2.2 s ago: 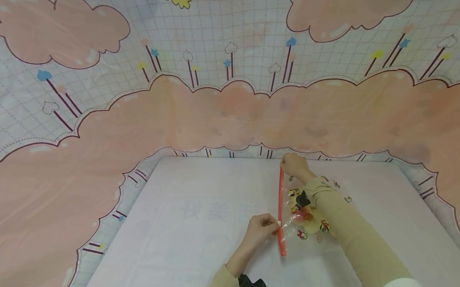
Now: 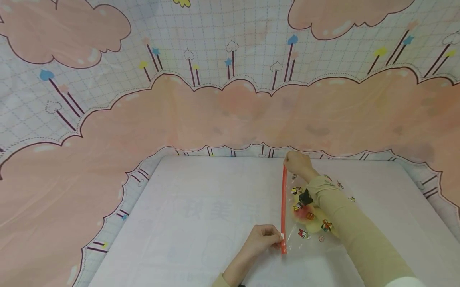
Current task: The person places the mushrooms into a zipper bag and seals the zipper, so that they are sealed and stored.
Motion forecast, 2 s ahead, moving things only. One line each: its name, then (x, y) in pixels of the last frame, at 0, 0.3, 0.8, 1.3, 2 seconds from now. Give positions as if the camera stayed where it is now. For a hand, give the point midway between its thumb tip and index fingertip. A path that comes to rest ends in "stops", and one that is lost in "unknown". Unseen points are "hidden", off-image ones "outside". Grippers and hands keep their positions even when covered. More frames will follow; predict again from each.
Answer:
left hand: (277, 239) (277, 242) (276, 246) stops

